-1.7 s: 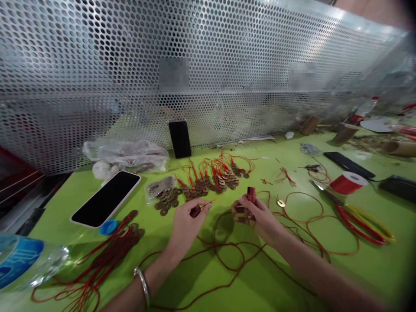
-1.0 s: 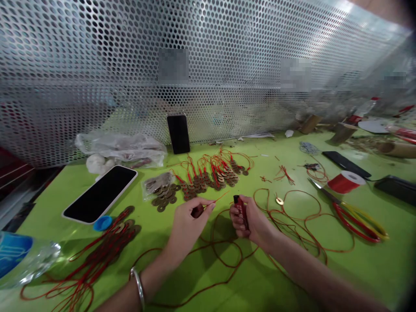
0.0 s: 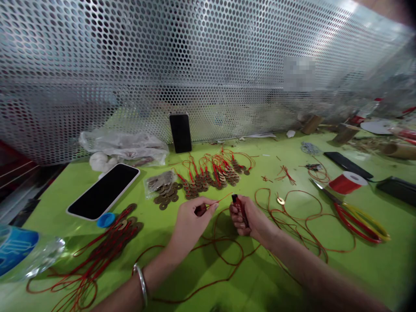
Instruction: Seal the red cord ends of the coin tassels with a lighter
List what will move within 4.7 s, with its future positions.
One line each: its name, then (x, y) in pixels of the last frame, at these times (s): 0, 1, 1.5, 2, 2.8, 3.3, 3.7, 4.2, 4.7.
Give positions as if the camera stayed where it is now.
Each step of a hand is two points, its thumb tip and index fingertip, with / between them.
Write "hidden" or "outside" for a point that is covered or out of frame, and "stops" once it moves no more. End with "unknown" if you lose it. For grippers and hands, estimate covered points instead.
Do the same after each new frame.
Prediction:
red lighter: (240, 209) (241, 210) (246, 237) (244, 219) (242, 199) (242, 199) (257, 193) (265, 189) (250, 192)
right hand: (234, 198)/(235, 212) (235, 197)/(235, 214) (243, 257)/(255, 249) unknown

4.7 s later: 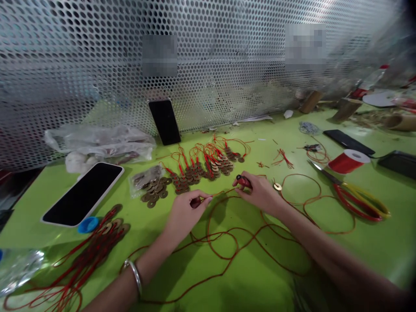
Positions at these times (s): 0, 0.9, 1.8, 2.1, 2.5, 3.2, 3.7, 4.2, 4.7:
red lighter: (244, 181) (239, 184) (238, 185) stops
coin tassel with red cord: (197, 202) (201, 203) (204, 208) (205, 209) (206, 204) (217, 201) (215, 200) (218, 200) (220, 197)
left hand: (212, 199)/(211, 203) (214, 201)/(214, 204) (209, 206)/(211, 210) (210, 206)/(209, 206) (209, 203)/(212, 198) (219, 196)/(222, 193) (218, 195)/(218, 195) stops

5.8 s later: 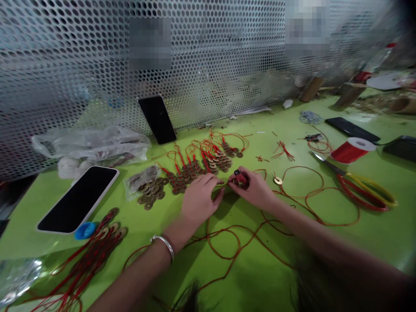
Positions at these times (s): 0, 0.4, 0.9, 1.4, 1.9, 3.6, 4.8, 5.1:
red lighter: (240, 178) (239, 181) (241, 179) (240, 181) (270, 152) (245, 171) (242, 176) (242, 176)
right hand: (231, 184)/(234, 182) (230, 187)/(231, 184) (230, 185)/(233, 182) (230, 187)/(232, 184) (259, 160)/(262, 158) (244, 167)/(248, 179) (237, 176)/(244, 185) (238, 177)/(243, 185)

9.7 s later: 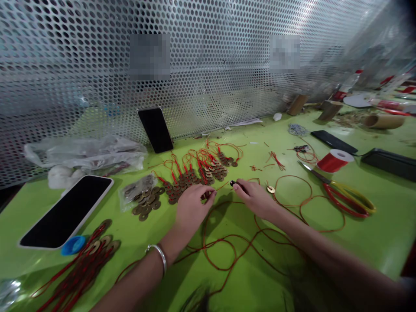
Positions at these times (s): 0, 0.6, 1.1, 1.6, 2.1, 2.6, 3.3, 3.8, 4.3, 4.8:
red lighter: (237, 185) (264, 188) (245, 184) (243, 184) (241, 185) (240, 184) (241, 184) (235, 187) stops
coin tassel with red cord: (206, 197) (208, 196) (217, 197) hidden hidden hidden hidden hidden hidden (214, 197)
right hand: (233, 185)/(239, 195) (252, 194)/(270, 199) (238, 188)/(244, 190) (237, 187)/(244, 190) (239, 188)/(240, 190) (235, 188)/(242, 190) (235, 189)/(241, 191) (236, 192)/(234, 190) stops

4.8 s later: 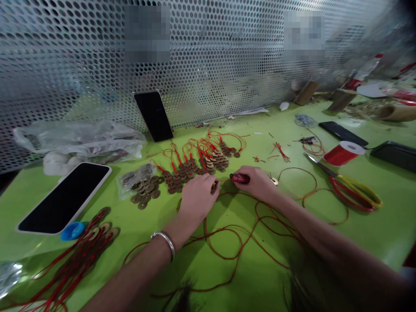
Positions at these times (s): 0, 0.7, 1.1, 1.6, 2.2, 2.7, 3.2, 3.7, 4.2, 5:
red lighter: (239, 178) (242, 178) (242, 178) (243, 178) (285, 151) (275, 150) (246, 166) (247, 165) (236, 179) (229, 182)
coin tassel with red cord: (214, 187) (217, 187) (218, 188) (219, 189) (210, 183) (207, 182) (208, 183) (200, 181) (199, 182) (186, 192)
left hand: (217, 184)/(217, 185) (225, 184)/(225, 183) (225, 184)/(226, 184) (226, 185)/(226, 186) (217, 180)/(218, 180) (214, 180)/(215, 180) (214, 181)/(215, 183) (210, 175)/(211, 177) (208, 175)/(209, 177) (199, 185)/(200, 187)
right hand: (237, 182)/(237, 183) (231, 183)/(238, 188) (231, 185)/(237, 189) (231, 186)/(236, 189) (280, 153)/(281, 153) (266, 153)/(266, 155) (233, 170)/(232, 171) (241, 161)/(237, 173) (232, 166)/(232, 183) (226, 176)/(227, 189)

